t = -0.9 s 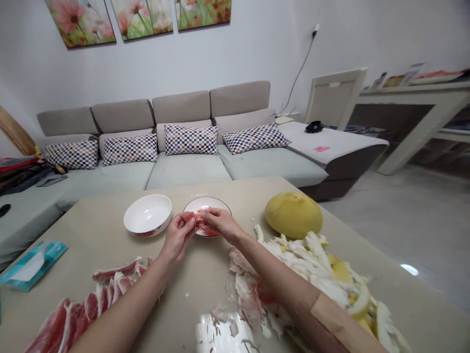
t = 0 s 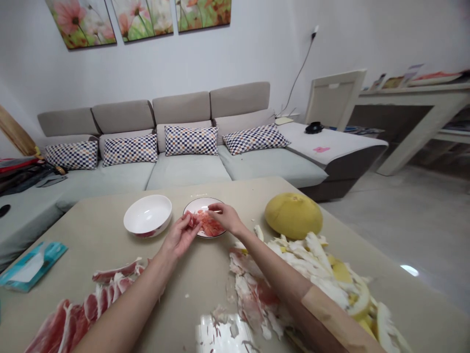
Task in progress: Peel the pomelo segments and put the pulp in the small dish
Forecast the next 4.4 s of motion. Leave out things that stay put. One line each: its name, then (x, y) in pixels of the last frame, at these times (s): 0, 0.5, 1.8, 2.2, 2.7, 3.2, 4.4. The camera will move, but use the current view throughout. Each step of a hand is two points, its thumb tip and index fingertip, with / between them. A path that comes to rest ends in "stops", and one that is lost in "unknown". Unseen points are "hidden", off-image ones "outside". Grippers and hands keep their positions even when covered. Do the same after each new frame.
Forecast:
left hand: (191, 216)/(190, 214) (193, 217)/(193, 214) (196, 212)/(197, 213) (190, 212)/(191, 213) (201, 221)/(201, 217) (199, 220)/(199, 218) (193, 220)/(192, 218)
right hand: (206, 210)/(206, 209) (200, 216)/(199, 218) (200, 216)/(198, 219) (209, 214)/(205, 213) (198, 219)/(199, 218) (201, 214)/(200, 215) (209, 209)/(211, 212)

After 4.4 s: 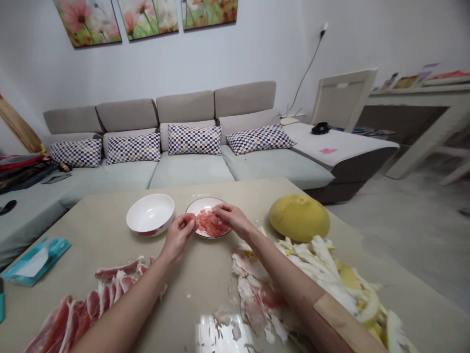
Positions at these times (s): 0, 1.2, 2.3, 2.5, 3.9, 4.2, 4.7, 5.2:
small white dish with dark rim: (209, 218) (209, 218) (209, 218) (209, 218) (197, 230) (192, 234) stops
peeled piece of pink pomelo pulp: (190, 219) (203, 219) (205, 224) (199, 227) (190, 266) (190, 279) (206, 277) (195, 229)
right hand: (213, 209)/(215, 212) (205, 219)/(208, 225) (208, 223)/(210, 229) (214, 218)/(213, 222) (215, 235)/(215, 233) (214, 254)/(210, 247) (215, 272)/(210, 264) (198, 233)/(198, 231)

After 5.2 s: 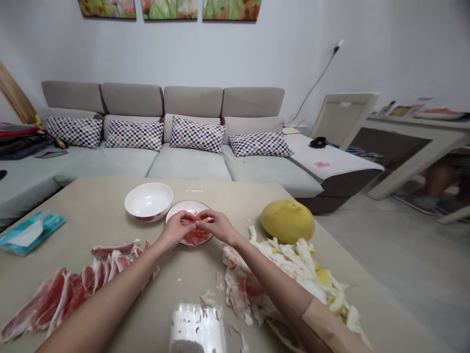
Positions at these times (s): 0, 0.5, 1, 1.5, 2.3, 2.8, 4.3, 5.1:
left hand: (201, 225)/(196, 220) (198, 222)/(196, 218) (194, 217)/(190, 216) (187, 217)/(188, 211) (195, 221)/(193, 216) (195, 222)/(192, 217) (187, 218)/(185, 215) (196, 216)/(194, 218)
right hand: (196, 223)/(196, 221) (200, 219)/(199, 220) (202, 215)/(203, 217) (201, 214)/(201, 219) (192, 219)/(194, 225) (192, 219)/(195, 227) (198, 221)/(200, 229) (195, 222)/(194, 226)

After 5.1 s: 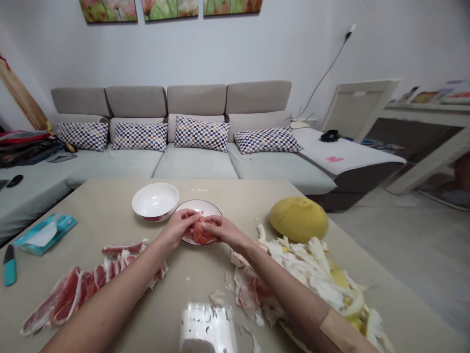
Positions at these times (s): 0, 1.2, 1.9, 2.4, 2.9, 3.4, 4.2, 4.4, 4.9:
left hand: (202, 215)/(200, 217) (195, 214)/(197, 213) (199, 219)/(203, 215) (192, 215)/(192, 217) (196, 217)/(196, 218) (195, 220)/(194, 219) (197, 223)/(197, 221) (194, 220)/(194, 218) (192, 219)/(192, 216)
right hand: (202, 222)/(200, 226) (200, 231)/(196, 226) (197, 225)/(197, 228) (203, 219)/(200, 223) (198, 224)/(195, 219) (205, 217)/(203, 219) (197, 224)/(196, 226) (200, 221)/(198, 224) (202, 221)/(200, 222)

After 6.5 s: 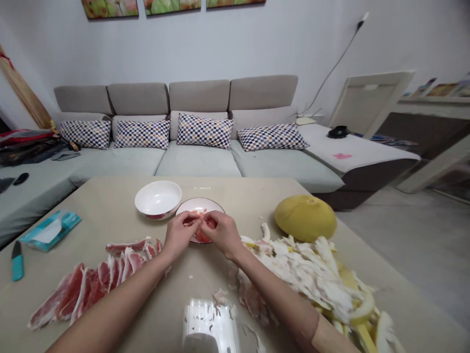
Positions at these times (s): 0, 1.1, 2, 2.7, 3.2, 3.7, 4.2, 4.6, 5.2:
peeled piece of pink pomelo pulp: (201, 219) (200, 219) (202, 218) (206, 209) (222, 209) (228, 222) (207, 223) (204, 220) (204, 220)
left hand: (202, 221)/(201, 218) (200, 221)/(202, 217) (205, 225)/(202, 221) (203, 210)/(203, 210) unknown
right hand: (203, 222)/(203, 225) (225, 228)/(223, 230) (204, 224)/(205, 222) (209, 211)/(211, 214) (220, 208)/(220, 207) (227, 222)/(228, 220) (209, 230)/(206, 218) (205, 223)/(204, 220) (205, 219)/(203, 219)

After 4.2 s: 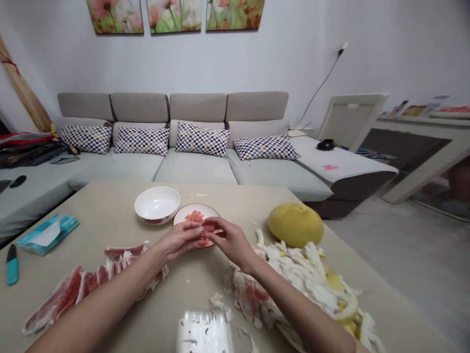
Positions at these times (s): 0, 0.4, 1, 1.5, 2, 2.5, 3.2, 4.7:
peeled piece of pink pomelo pulp: (205, 227) (202, 224) (201, 224) (201, 223) (203, 225) (205, 225) (201, 222) (195, 212)
left hand: (205, 229)/(206, 228) (201, 227)/(200, 226) (201, 225)/(203, 224) (201, 224)/(202, 222) (202, 224)/(205, 222) (205, 225)/(205, 223) (202, 221)/(202, 219) (200, 206)/(200, 202)
right hand: (207, 234)/(204, 223) (203, 227)/(202, 225) (203, 224)/(201, 223) (202, 223)/(202, 223) (205, 227)/(204, 223) (207, 230)/(206, 226) (204, 227)/(205, 223) (217, 221)/(217, 222)

